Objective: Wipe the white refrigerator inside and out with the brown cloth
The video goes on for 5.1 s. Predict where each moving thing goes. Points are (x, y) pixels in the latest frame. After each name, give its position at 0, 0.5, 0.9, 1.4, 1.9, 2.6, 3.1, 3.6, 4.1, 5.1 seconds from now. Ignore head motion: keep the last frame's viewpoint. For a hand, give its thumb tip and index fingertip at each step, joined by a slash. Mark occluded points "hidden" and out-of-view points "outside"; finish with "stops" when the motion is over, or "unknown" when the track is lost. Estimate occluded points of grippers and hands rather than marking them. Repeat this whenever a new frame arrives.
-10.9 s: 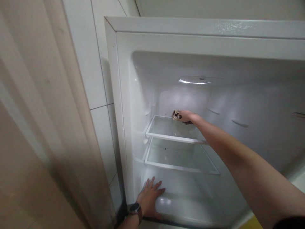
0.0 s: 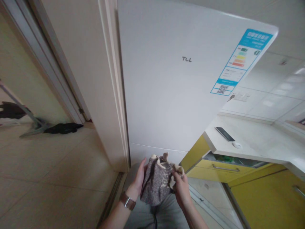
brown patterned cloth: (159, 180) (157, 179) (166, 189) (178, 193) (175, 191) (183, 198) (165, 189) (179, 185) (226, 127) (252, 32)
left hand: (149, 158)/(160, 162) (149, 170)/(150, 167) (169, 180)/(168, 167) (166, 184)/(159, 161) (170, 186)/(168, 175) (175, 210)/(183, 180) (166, 180)/(165, 174) (187, 198)/(187, 190) (171, 73)/(173, 62) outside/(165, 6)
right hand: (172, 170)/(171, 168) (181, 175)/(182, 172) (160, 211)/(166, 187) (196, 184)/(189, 176) (189, 205)/(184, 186) (183, 190)/(183, 180) (192, 188)/(193, 180) (187, 187)/(177, 181) (210, 133)/(222, 125) (235, 38)/(263, 11)

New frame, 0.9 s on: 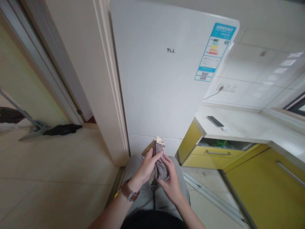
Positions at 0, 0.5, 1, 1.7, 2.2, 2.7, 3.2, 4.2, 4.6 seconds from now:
brown patterned cloth: (160, 160) (171, 164) (168, 163) (175, 167) (160, 165) (173, 160) (209, 108) (220, 25) (220, 27)
left hand: (162, 151)/(161, 144) (160, 156)/(153, 141) (163, 157)/(162, 152) (168, 178)/(174, 154) (161, 157)/(160, 154) (178, 168)/(179, 164) (158, 62)/(159, 54) outside/(149, 7) outside/(144, 7)
right hand: (156, 178)/(160, 159) (185, 156)/(180, 153) (179, 170)/(176, 160) (174, 160)/(175, 156) (182, 159)/(184, 155) (178, 161)/(171, 159) (196, 114)/(206, 107) (208, 31)/(227, 9) (208, 33)/(227, 10)

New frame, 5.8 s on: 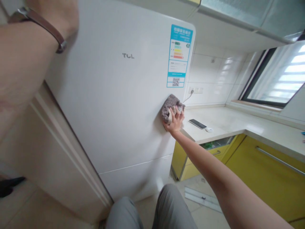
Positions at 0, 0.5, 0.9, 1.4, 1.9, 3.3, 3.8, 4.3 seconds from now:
brown patterned cloth: (172, 109) (168, 148) (163, 152) (170, 36) (159, 42) (154, 112) (153, 146) (146, 149)
right hand: (164, 121)/(169, 109) (164, 155)/(164, 150) (166, 155)/(158, 158) (165, 57)/(165, 33) (148, 60)/(149, 32) (149, 125)/(147, 112) (152, 154)/(146, 148) (148, 152)/(142, 155)

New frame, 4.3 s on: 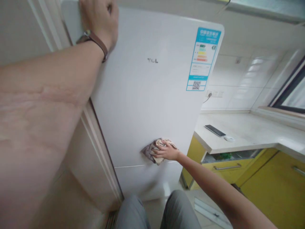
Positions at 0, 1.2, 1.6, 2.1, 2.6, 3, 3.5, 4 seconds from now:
brown patterned cloth: (158, 151) (152, 67) (151, 77) (149, 90) (149, 95) (149, 98) (149, 103) (148, 109)
right hand: (160, 154)/(154, 157) (146, 88)/(140, 63) (146, 97)/(139, 75) (145, 106)/(138, 88) (145, 110)/(137, 94) (144, 112)/(137, 97) (144, 115)/(137, 101) (144, 121)/(137, 109)

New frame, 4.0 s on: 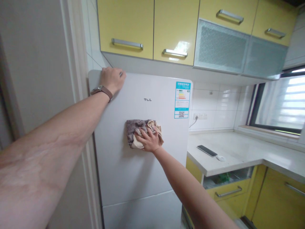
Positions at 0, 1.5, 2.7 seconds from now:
brown patterned cloth: (143, 134) (142, 151) (141, 179)
right hand: (140, 145)/(134, 134) (139, 160)/(133, 154) (140, 190)/(134, 186)

